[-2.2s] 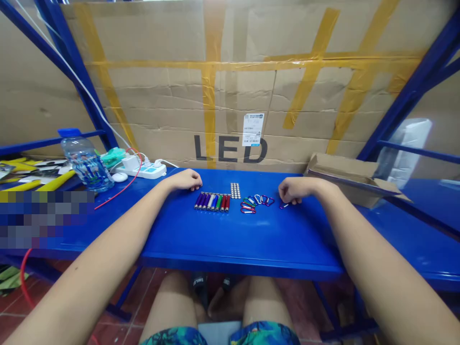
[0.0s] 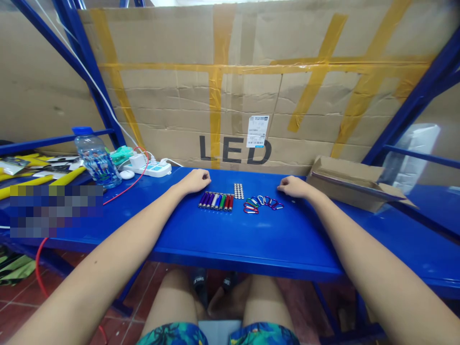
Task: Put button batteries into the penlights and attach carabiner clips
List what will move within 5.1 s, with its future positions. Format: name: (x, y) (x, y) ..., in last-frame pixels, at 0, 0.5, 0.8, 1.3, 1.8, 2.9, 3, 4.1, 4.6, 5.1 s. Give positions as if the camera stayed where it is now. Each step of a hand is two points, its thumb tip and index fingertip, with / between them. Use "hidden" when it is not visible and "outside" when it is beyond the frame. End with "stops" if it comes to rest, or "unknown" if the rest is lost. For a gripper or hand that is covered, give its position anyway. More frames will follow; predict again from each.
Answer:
red penlight: (231, 202) (231, 202) (231, 204) (240, 194) (250, 184) (265, 175) (265, 175) (254, 180) stops
left hand: (209, 181)/(209, 183) (234, 192)/(234, 194) (232, 191)/(233, 195) (226, 184)/(226, 188) (230, 179)/(230, 182) (239, 196)/(240, 203) (238, 196)/(241, 203) (234, 203)/(234, 204) (247, 182)/(247, 182) (245, 181)/(248, 181)
right hand: (279, 188)/(281, 191) (238, 197)/(231, 201) (236, 202)/(229, 207) (234, 206)/(239, 207) (252, 190)/(250, 181) (267, 181)/(262, 178) (266, 181)/(263, 178) (259, 187)/(253, 186) (254, 187)/(248, 187) (256, 186)/(249, 185)

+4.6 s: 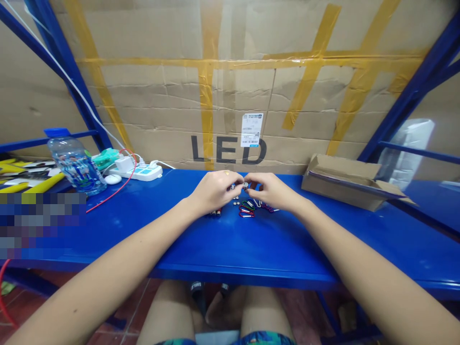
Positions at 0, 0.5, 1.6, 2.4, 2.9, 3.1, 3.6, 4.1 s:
red penlight: (247, 184) (248, 183) (247, 184) (248, 179) (248, 180) (249, 178) (252, 175) (251, 184)
left hand: (241, 185)/(242, 184) (239, 184)/(242, 184) (245, 188)/(243, 189) (245, 185)/(242, 184) (244, 183)/(244, 183) (247, 178)/(248, 179) (233, 187)/(237, 189) (234, 203)/(235, 205)
right hand: (249, 190)/(242, 189) (251, 188)/(244, 188) (255, 179)/(244, 184) (249, 181)/(244, 182) (241, 187)/(242, 185) (237, 185)/(241, 185) (245, 182)/(249, 181) (246, 188)/(242, 188)

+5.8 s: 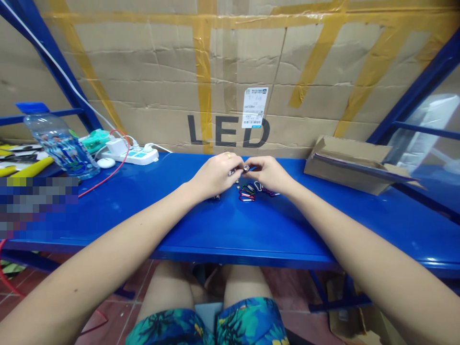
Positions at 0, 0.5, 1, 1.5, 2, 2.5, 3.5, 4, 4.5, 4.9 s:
red penlight: (247, 168) (250, 160) (251, 160) (248, 168) (245, 167) (226, 154) (220, 151) (231, 163) (234, 167) (234, 168)
silver penlight end cap: hidden hidden hidden hidden hidden (219, 175) (239, 155) (238, 161) (237, 167) (238, 168)
left hand: (240, 170)/(243, 171) (240, 186)/(237, 188) (234, 189)/(233, 190) (242, 166)/(242, 166) (242, 167)/(245, 166) (223, 147)/(223, 146) (220, 150)/(223, 148) (236, 166)/(236, 167) (236, 167)/(237, 170) (236, 169)/(236, 171)
right hand: (244, 174)/(241, 174) (244, 167)/(243, 153) (245, 168)/(252, 158) (244, 173)/(244, 167) (241, 174)/(244, 168) (236, 169)/(237, 167) (240, 153)/(242, 156) (241, 162)/(241, 163) (241, 167)/(242, 172) (240, 168)/(245, 178)

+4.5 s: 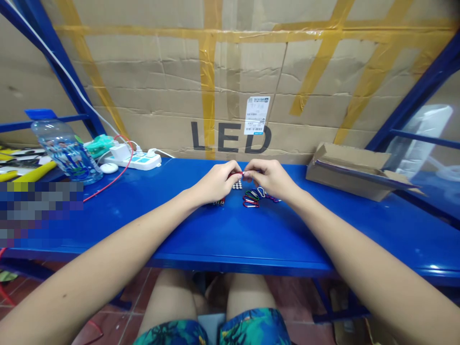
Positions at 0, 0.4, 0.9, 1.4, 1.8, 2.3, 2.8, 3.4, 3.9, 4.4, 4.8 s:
red penlight: (239, 173) (239, 174) (241, 174) (240, 176) (241, 168) (232, 164) (237, 166) (237, 171) (240, 167) (235, 170) (233, 165)
red carabiner clip: (250, 204) (250, 204) (250, 204) (250, 204) (250, 204) (246, 210) (249, 173) (246, 174) (246, 174) (249, 170) (247, 178)
silver penlight end cap: (243, 173) (244, 174) (246, 175) (245, 177) (246, 168) (237, 162) (243, 166) (242, 171) hidden hidden hidden
left hand: (240, 174)/(241, 176) (241, 176)/(241, 177) (241, 177)/(240, 179) (242, 176)/(241, 180) (242, 170)/(241, 174) (234, 163)/(234, 168) (241, 171)/(243, 169) (242, 173)/(236, 179) (241, 167)/(242, 168) (235, 173)/(240, 169) (238, 168)/(237, 168)
right hand: (246, 173)/(247, 178) (245, 174)/(250, 185) (245, 175)/(252, 185) (245, 176)/(252, 185) (246, 168)/(251, 179) (250, 212)/(250, 217) (247, 172)/(252, 175) (245, 172)/(251, 173) (252, 174)/(252, 175) (250, 167)/(252, 171) (244, 176)/(241, 181)

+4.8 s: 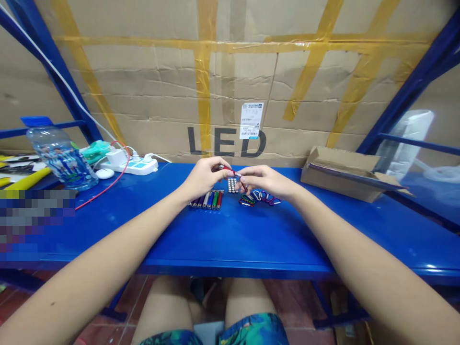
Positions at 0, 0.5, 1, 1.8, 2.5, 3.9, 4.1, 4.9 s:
red penlight: (229, 170) (236, 178) (239, 174) (238, 176) (240, 177) (241, 173) stops
left hand: (233, 172)/(232, 172) (208, 138)/(235, 149) (203, 139)/(231, 151) (205, 140)/(234, 155) (204, 140)/(233, 155) (203, 139)/(231, 157) (202, 139)/(230, 156) (207, 140)/(226, 159)
right hand: (239, 181)/(237, 185) (241, 179)/(242, 184) (245, 176)/(243, 179) (246, 177)/(242, 181) (246, 177)/(245, 183) (247, 173)/(246, 179) (246, 173)/(246, 180) (244, 174)/(243, 177)

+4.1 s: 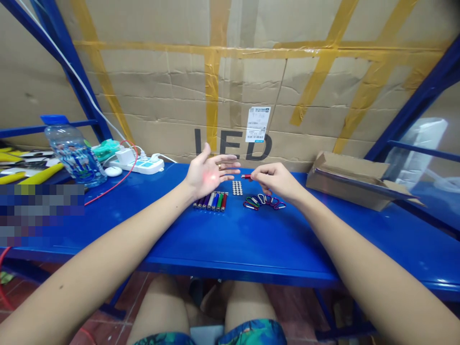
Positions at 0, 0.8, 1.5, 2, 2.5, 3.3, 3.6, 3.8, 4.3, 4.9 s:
red penlight: (247, 176) (248, 175) (232, 175) (233, 177) (233, 179) (237, 178) stops
red penlight: (224, 201) (224, 201) (224, 201) (224, 201) (224, 201) (224, 201) (223, 204) (229, 202) (241, 199) (258, 182)
left hand: (209, 141)/(236, 159) (214, 142)/(231, 161) (214, 152)/(219, 164) (213, 150)/(218, 164) (215, 155)/(220, 167) (221, 186)/(227, 194) (221, 188)/(227, 196) (221, 188)/(229, 195) (225, 192)/(232, 201) (231, 195)/(237, 200)
right hand: (252, 176)/(251, 182) (249, 176)/(248, 180) (233, 176)/(230, 176) (237, 177)/(233, 178) (237, 177)/(234, 178) (233, 196)/(230, 202) (229, 201)/(222, 206) (232, 202)/(232, 209) (249, 211)/(243, 201) (263, 192)/(257, 189)

